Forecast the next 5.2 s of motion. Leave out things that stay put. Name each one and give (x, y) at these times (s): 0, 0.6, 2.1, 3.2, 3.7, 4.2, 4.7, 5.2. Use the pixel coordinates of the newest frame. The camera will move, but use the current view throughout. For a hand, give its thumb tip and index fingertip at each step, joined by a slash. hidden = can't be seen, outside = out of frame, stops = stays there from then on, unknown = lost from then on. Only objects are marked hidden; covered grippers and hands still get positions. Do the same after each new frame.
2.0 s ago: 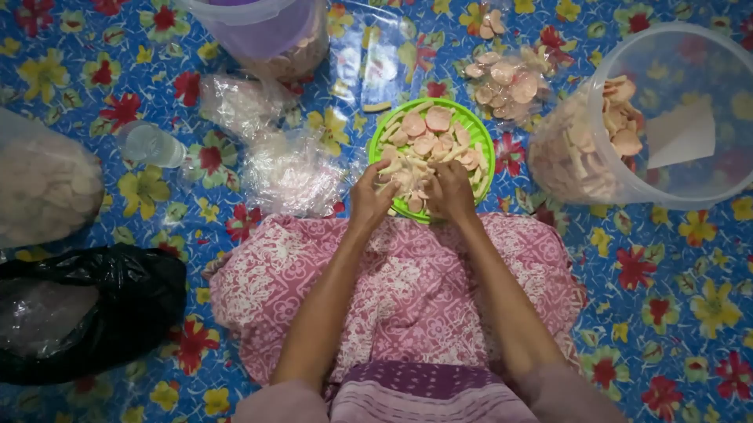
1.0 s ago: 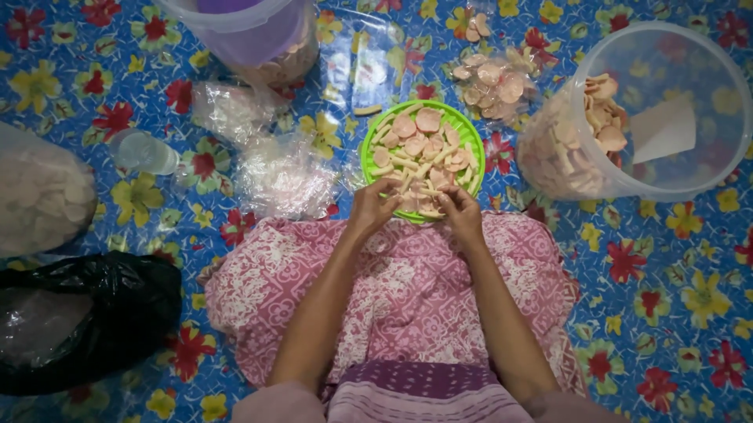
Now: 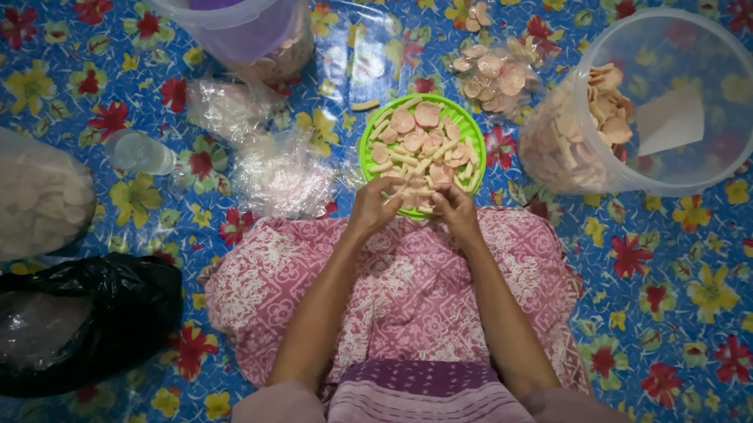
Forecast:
small clear plastic snack bag: (414, 199) (415, 203) (411, 214) (517, 61) stops
left hand: (404, 200)/(405, 183) (412, 208)/(411, 194) (408, 201)/(406, 200) (394, 187)/(395, 174) (263, 166)/(262, 159) (308, 186)/(300, 172) (307, 188)/(308, 180) (343, 177)/(342, 174)
right hand: (433, 194)/(432, 186) (425, 196)/(427, 189) (412, 208)/(413, 207) (489, 147)/(494, 135) (446, 197)/(447, 185) (444, 199)/(444, 188) stops

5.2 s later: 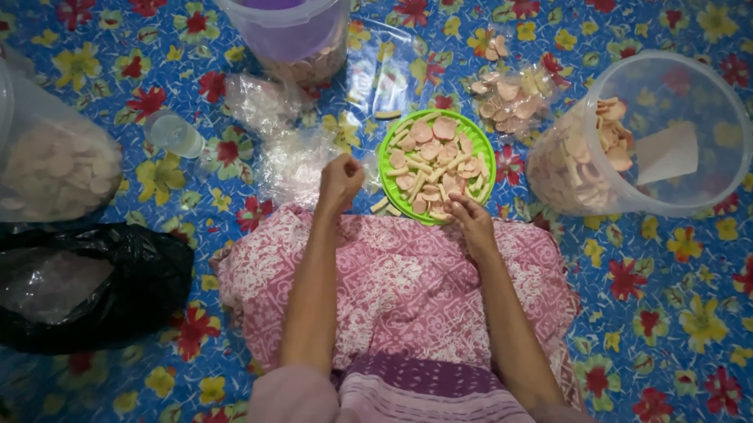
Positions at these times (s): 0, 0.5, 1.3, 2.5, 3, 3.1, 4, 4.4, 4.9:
small clear plastic snack bag: (361, 177) (403, 229) (423, 225) (427, 218) (432, 202) stops
left hand: (363, 174)/(362, 171) (410, 212)/(416, 206) (439, 213)/(430, 212) (418, 203)/(428, 195) (424, 200)/(425, 187) (425, 195)/(423, 181) (426, 206)/(428, 193) (426, 207)/(429, 194) (433, 211)/(436, 191)
right hand: (453, 204)/(452, 194) (426, 220)/(424, 214) (427, 213)/(427, 209) (445, 212)/(439, 208) (456, 203)/(450, 193) (471, 200)/(463, 188) (450, 201)/(461, 191) (447, 206)/(458, 195) (444, 206)/(449, 193)

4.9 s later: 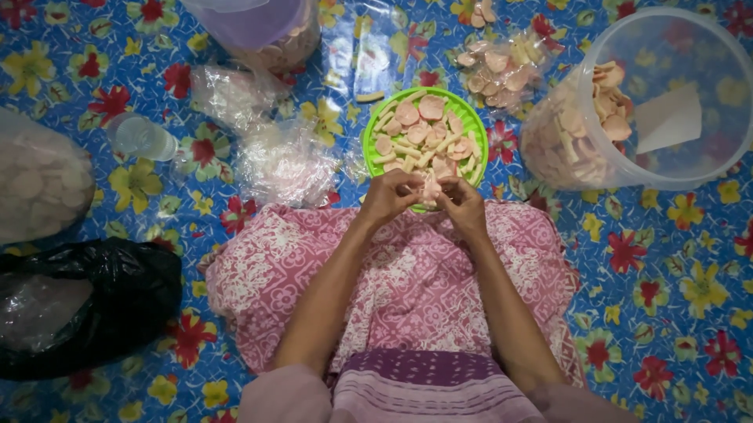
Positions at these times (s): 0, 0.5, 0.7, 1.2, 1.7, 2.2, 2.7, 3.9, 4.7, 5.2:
small clear plastic snack bag: (428, 192) (424, 191) (423, 192) (423, 190) (425, 191) (429, 190) (414, 183) (424, 188) stops
left hand: (424, 199)/(425, 179) (426, 198)/(430, 170) (426, 202)/(431, 172) (419, 200)/(422, 155) (423, 200)/(434, 171) (421, 191)/(425, 175) (402, 173)/(402, 157) (411, 192)/(419, 173) stops

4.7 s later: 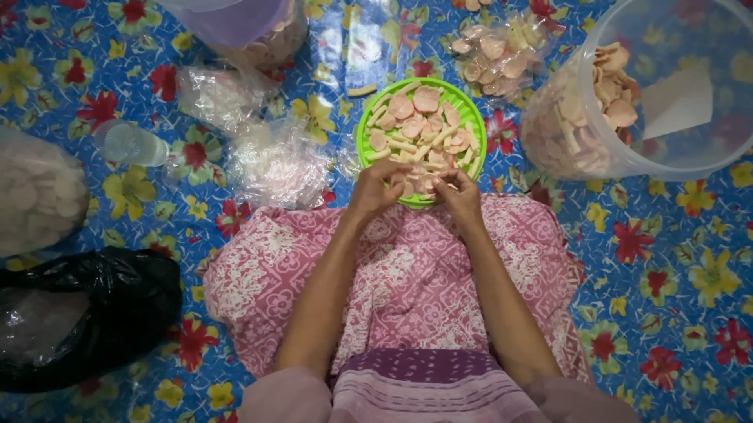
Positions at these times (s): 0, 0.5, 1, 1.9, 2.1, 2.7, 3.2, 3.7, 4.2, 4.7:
left hand: (404, 187)/(413, 169) (407, 188)/(411, 166) (410, 188)/(411, 167) (414, 195)/(417, 180) (418, 196)/(419, 178) (408, 179)/(407, 164) (409, 182)/(408, 165) (410, 188)/(413, 171) (414, 190)/(417, 174) (421, 192)/(423, 163)
right hand: (435, 180)/(439, 176) (423, 184)/(429, 172) (422, 187)/(427, 172) (427, 189)/(426, 180) (429, 186)/(426, 180) (433, 187)/(435, 169) (432, 185)/(431, 168) (433, 181)/(438, 175) (431, 181)/(436, 175) (424, 187)/(432, 170)

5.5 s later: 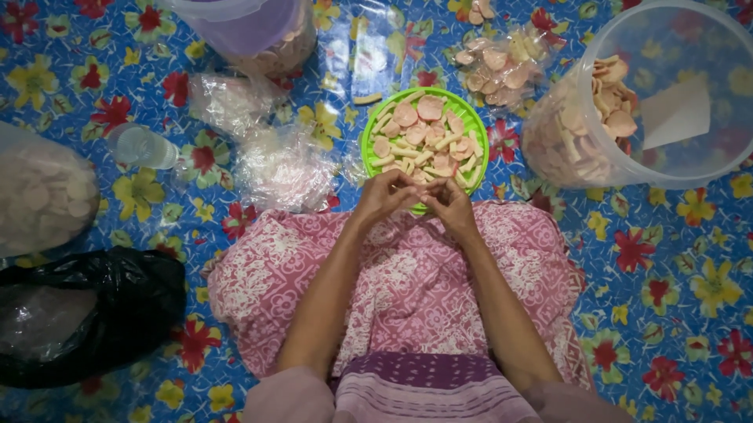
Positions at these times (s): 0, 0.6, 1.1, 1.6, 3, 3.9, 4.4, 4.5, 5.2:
small clear plastic snack bag: (419, 195) (417, 201) (410, 206) (519, 55) (521, 48) stops
small clear plastic snack bag: hidden hidden hidden hidden (301, 166) (404, 222) (413, 231) stops
left hand: (417, 194)/(415, 187) (418, 195)/(414, 189) (408, 179)/(409, 187) (354, 161)/(355, 145) (294, 160)/(292, 148) (391, 195)/(394, 194) (420, 211)/(419, 211) (423, 212)/(421, 214) (416, 213)/(410, 210)
right hand: (418, 199)/(426, 184) (418, 195)/(420, 192) (422, 197)/(423, 195) (514, 94)/(524, 86) (438, 206)/(438, 192) (431, 205)/(433, 207) (415, 223)/(421, 200) (417, 221)/(421, 200) (430, 224)/(413, 218)

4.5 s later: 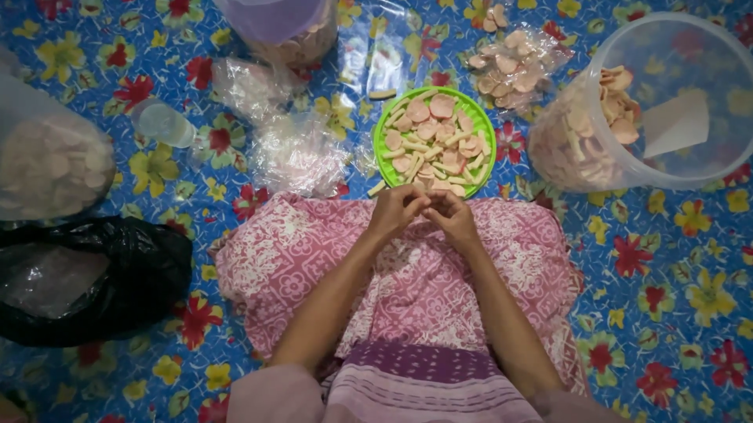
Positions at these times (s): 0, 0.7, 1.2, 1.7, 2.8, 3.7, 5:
small clear plastic snack bag: (420, 219) (417, 218) (417, 207) (427, 184) (424, 185) (424, 196) (405, 178)
left hand: (431, 200)/(428, 201) (423, 200)/(418, 197) (416, 199)/(417, 179) (411, 182)/(406, 169) (408, 188)/(408, 174) (419, 201)/(420, 184) (404, 179)/(401, 164)
right hand: (424, 210)/(428, 191) (435, 213)/(420, 205) (440, 213)/(432, 205) (457, 185)/(452, 177) (443, 185)/(445, 174) (436, 198)/(439, 190) (418, 192)/(420, 183)

